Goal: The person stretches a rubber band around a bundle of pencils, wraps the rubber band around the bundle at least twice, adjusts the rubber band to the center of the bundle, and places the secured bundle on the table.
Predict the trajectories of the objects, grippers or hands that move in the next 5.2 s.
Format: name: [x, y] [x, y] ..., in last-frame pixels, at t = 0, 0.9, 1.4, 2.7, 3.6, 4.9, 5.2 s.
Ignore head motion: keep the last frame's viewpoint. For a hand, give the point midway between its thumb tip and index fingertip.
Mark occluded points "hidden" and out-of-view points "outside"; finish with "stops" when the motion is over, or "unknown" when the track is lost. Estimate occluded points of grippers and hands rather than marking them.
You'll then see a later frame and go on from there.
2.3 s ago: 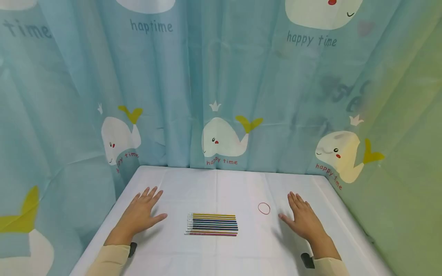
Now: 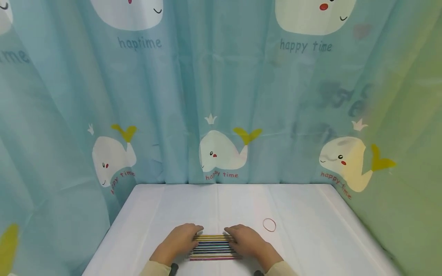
bundle of striped pencils: [213, 248] [212, 252] [212, 255] [213, 259] [212, 261] [216, 230] [217, 225]
left hand: [200, 239] [204, 253] [202, 256] [200, 265] [200, 267] [205, 229] [205, 221]
right hand: [227, 238] [218, 251] [219, 255] [221, 264] [225, 268] [228, 229] [228, 223]

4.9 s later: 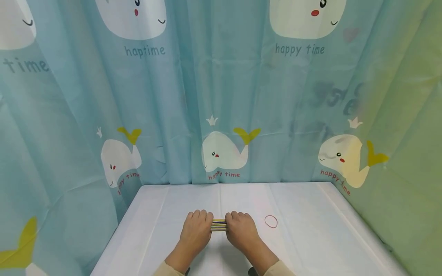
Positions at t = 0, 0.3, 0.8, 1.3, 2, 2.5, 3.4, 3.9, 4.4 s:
bundle of striped pencils: [219, 225] [220, 219] [220, 218] [216, 211] [223, 211] [222, 212] [220, 214] [223, 213] [220, 208]
left hand: [208, 224] [208, 216] [210, 213] [202, 207] [209, 206] [217, 208] [209, 210] [216, 210] [209, 206]
right hand: [230, 224] [230, 218] [231, 216] [229, 209] [251, 190] [246, 192] [228, 213] [248, 190] [255, 190]

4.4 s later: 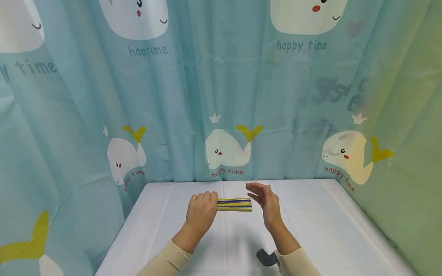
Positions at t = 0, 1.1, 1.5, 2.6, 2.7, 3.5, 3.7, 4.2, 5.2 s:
bundle of striped pencils: [222, 205] [211, 200] [208, 199] [208, 203] [208, 203] [213, 205] [216, 205] [218, 207] [221, 200]
red rubber band: hidden hidden hidden [273, 212] [272, 210] [257, 211] [248, 212] [241, 208] [229, 208]
left hand: [212, 202] [201, 197] [198, 197] [200, 201] [200, 201] [204, 202] [206, 202] [208, 203] [213, 199]
right hand: [256, 186] [266, 217] [270, 223] [272, 207] [273, 205] [255, 198] [247, 198] [241, 198] [221, 229]

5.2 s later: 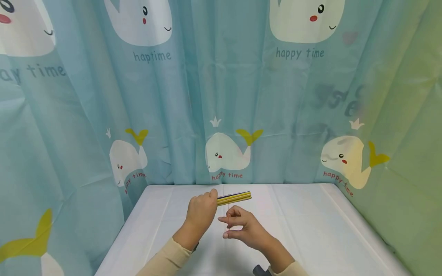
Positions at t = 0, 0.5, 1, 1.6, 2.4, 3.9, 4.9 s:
bundle of striped pencils: [221, 201] [216, 193] [219, 203] [222, 214] [217, 197] [213, 215] [221, 211]
red rubber band: [229, 209] [231, 204] [240, 200] [243, 215] [238, 191] [237, 222] [237, 210]
left hand: [213, 200] [206, 195] [209, 199] [218, 208] [210, 196] [207, 205] [217, 203]
right hand: [220, 229] [238, 205] [251, 198] [240, 210] [255, 194] unknown

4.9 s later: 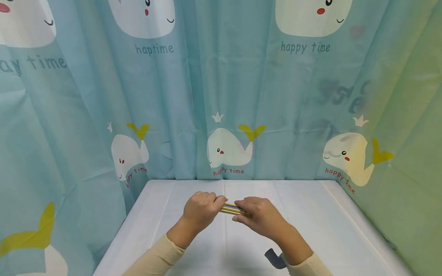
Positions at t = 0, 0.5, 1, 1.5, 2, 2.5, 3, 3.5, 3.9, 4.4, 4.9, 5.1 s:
bundle of striped pencils: [224, 208] [219, 199] [227, 204] [223, 202] [226, 202] [229, 205] [222, 201] [228, 204] [223, 198] [226, 203] stops
left hand: [219, 200] [214, 192] [220, 200] [215, 198] [217, 199] [222, 202] [212, 198] [218, 198] [212, 194] [215, 200] stops
right hand: [233, 212] [243, 203] [237, 206] [248, 204] [245, 204] [239, 207] [247, 202] [234, 205] [241, 201] [240, 202] [237, 203] [240, 206]

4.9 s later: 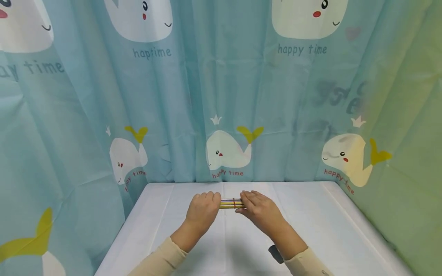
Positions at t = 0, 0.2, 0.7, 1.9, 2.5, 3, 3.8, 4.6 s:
bundle of striped pencils: [225, 204] [226, 207] [226, 209] [225, 212] [228, 214] [225, 217] [225, 227] [225, 227]
red rubber band: [234, 203] [234, 206] [232, 209] [226, 211] [230, 214] [227, 217] [226, 227] [227, 227]
left hand: [215, 203] [214, 205] [216, 207] [217, 214] [219, 217] [216, 220] [214, 234] [210, 207]
right hand: [237, 205] [240, 208] [236, 209] [235, 213] [239, 217] [236, 219] [236, 229] [250, 204]

